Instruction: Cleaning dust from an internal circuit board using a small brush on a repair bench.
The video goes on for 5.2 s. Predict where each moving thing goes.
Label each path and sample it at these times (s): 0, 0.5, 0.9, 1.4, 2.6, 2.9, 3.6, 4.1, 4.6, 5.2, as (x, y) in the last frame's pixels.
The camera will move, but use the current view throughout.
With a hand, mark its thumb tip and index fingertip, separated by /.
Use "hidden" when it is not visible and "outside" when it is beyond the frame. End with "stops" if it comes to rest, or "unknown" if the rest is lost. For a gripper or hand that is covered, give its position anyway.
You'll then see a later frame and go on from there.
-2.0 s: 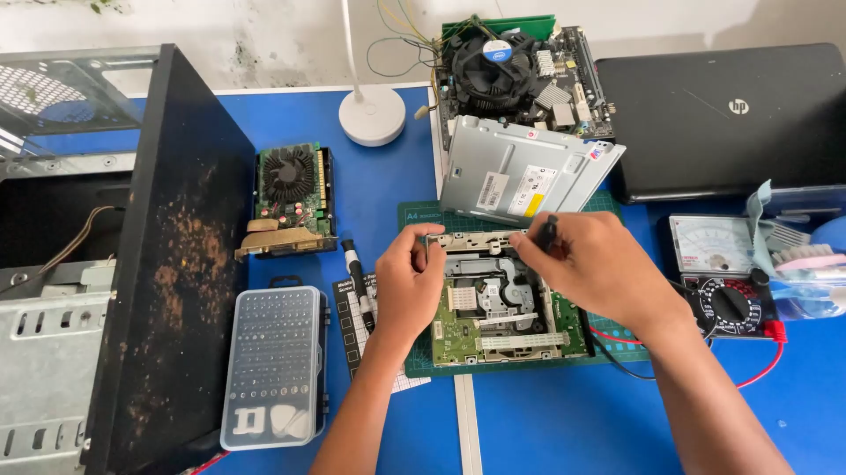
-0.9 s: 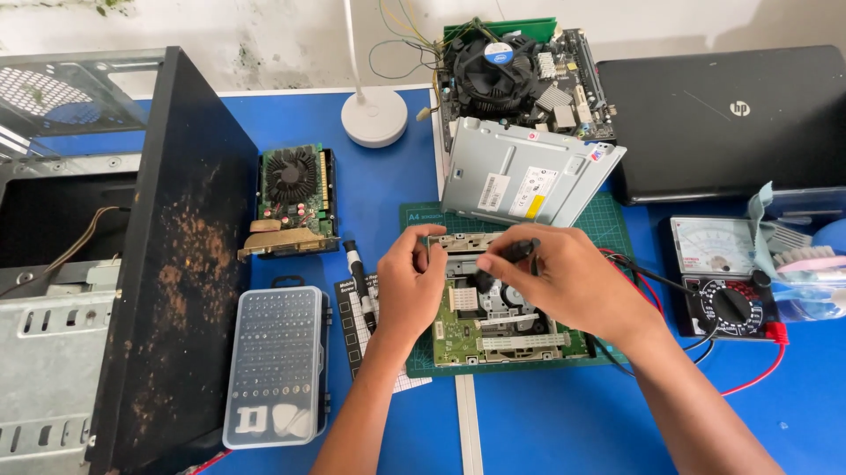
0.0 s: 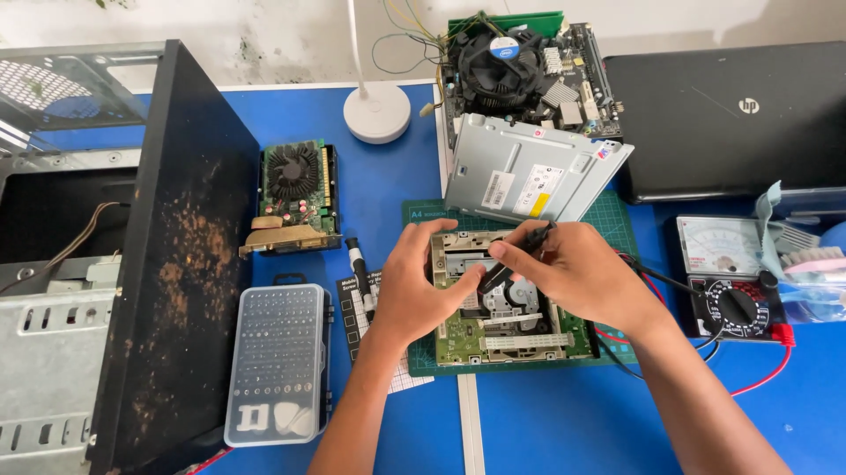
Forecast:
small black brush: (516, 256) (527, 256) (520, 253) (510, 263) (524, 262) (515, 259) (526, 260) (536, 260) (555, 250) (561, 248)
left hand: (483, 268)/(455, 223) (486, 291)/(463, 227) (460, 290)/(464, 227) (449, 291)/(461, 226) (469, 281)/(464, 225) (474, 282)/(464, 227) (466, 279)/(463, 223) (473, 274)/(464, 225) (472, 268)/(463, 227) (469, 263)/(455, 220)
right hand: (500, 249)/(500, 268) (514, 243)/(518, 262) (510, 253)/(506, 260) (503, 265)/(495, 280) (507, 259)/(502, 277) (505, 258)/(497, 272) (512, 254)/(506, 268) (516, 255)/(515, 276) (525, 245)/(544, 273) (527, 242)/(550, 272)

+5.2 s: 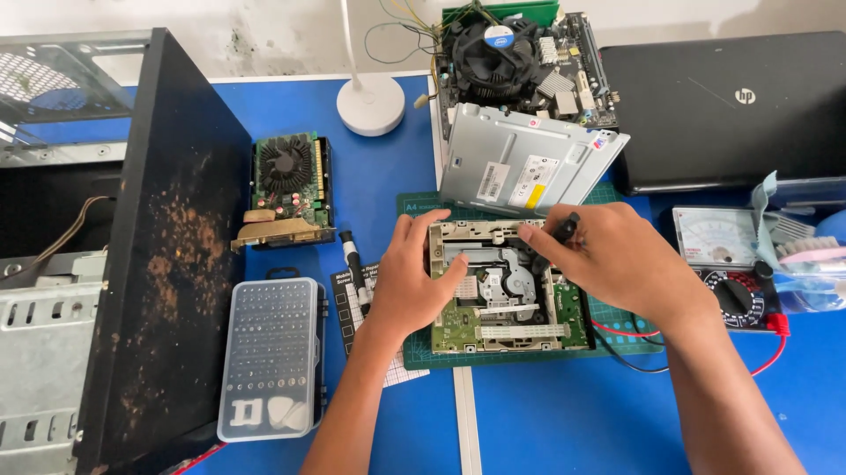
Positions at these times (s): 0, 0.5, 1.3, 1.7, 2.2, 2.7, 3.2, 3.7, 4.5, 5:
small black brush: (556, 240) (557, 223) (552, 225) (548, 240) (555, 240) (511, 258) (506, 268) stops
left hand: (463, 256)/(450, 213) (463, 256)/(451, 214) (461, 254)/(450, 214) (461, 252)/(450, 214) (448, 242)/(449, 215) stops
right hand: (522, 234)/(546, 264) (528, 221)/(536, 230) (521, 219)/(534, 228) (513, 234)/(562, 275) (515, 238)/(539, 272) (488, 258)/(484, 261) (480, 264)/(482, 280) (482, 264)/(481, 278) (481, 264)/(496, 288) (483, 265)/(484, 279)

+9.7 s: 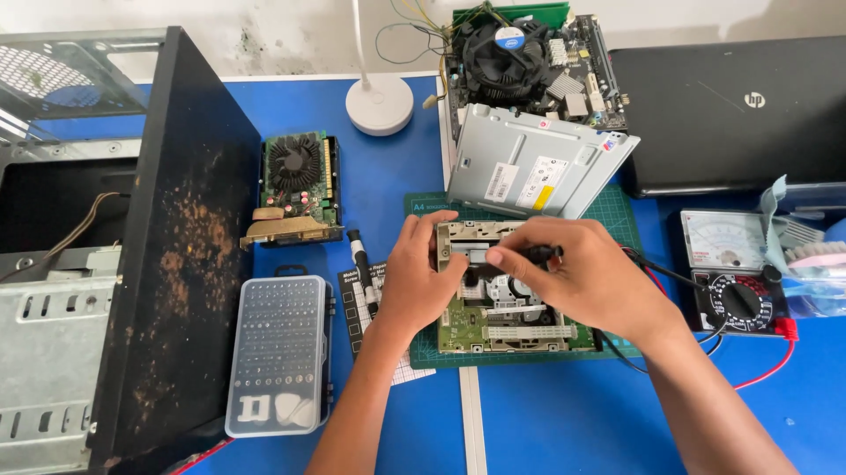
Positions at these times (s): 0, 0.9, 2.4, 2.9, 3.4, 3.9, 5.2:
right hand: (493, 256)/(491, 265) (487, 266)/(499, 291) (491, 259)/(502, 290) (501, 249)/(515, 278) (497, 262)/(497, 248) (502, 251)/(508, 258) (486, 272)/(505, 281)

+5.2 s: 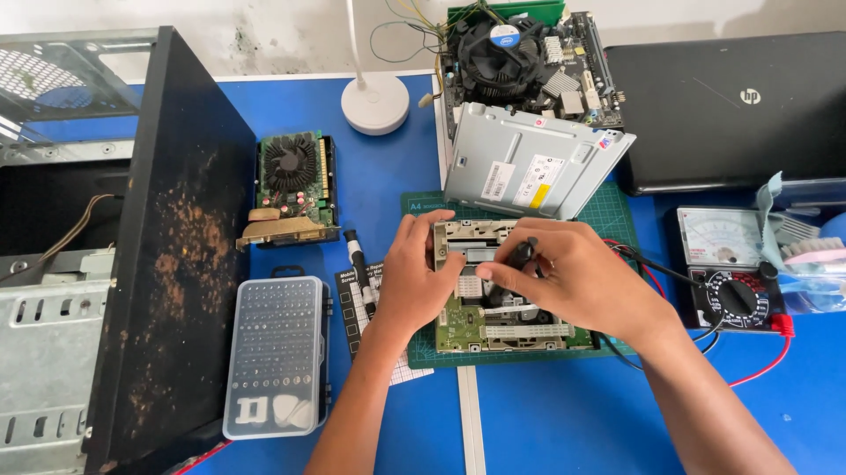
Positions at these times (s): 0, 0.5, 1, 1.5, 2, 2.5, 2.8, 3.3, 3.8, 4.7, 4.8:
small black brush: (512, 268) (520, 260) (542, 237) (545, 245) (540, 242) (538, 239) (537, 239) (539, 245) (541, 244) (540, 238) (542, 249)
right hand: (483, 272)/(502, 281) (495, 259)/(509, 271) (514, 237)/(523, 243) (513, 239)/(535, 256) (511, 242)/(519, 246) (511, 239)/(520, 240) (511, 240)/(516, 239) (510, 239)/(520, 250) (507, 237)/(529, 262) (513, 242)/(518, 253) (512, 246)/(592, 271)

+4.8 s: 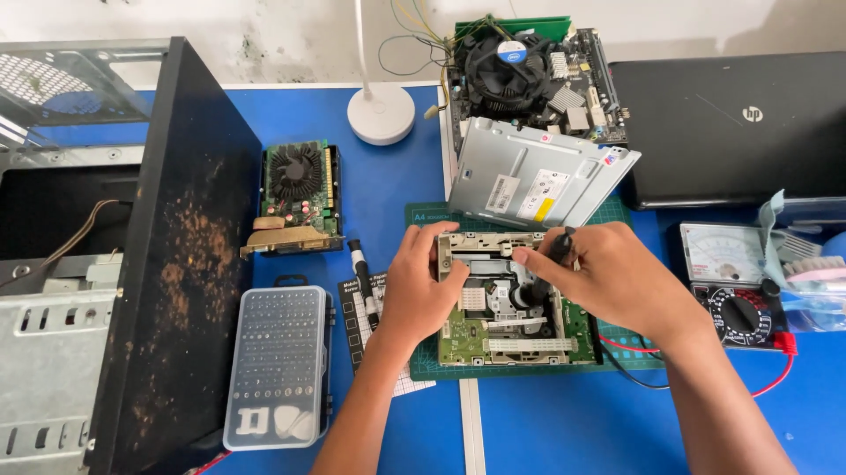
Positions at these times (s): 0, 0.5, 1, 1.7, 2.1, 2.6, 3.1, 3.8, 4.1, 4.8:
small black brush: (547, 263) (546, 252) (550, 256) (544, 253) (550, 259) (560, 250) (551, 250) (568, 237) (561, 234) (558, 240)
right hand: (517, 259)/(597, 286) (521, 249)/(522, 258) (518, 254)/(535, 279) (519, 256)/(518, 260) (519, 258)/(584, 301) (525, 250)/(550, 277) (523, 253)/(528, 257) (528, 241)/(613, 274) (529, 232)/(573, 264) (533, 253)/(542, 262)

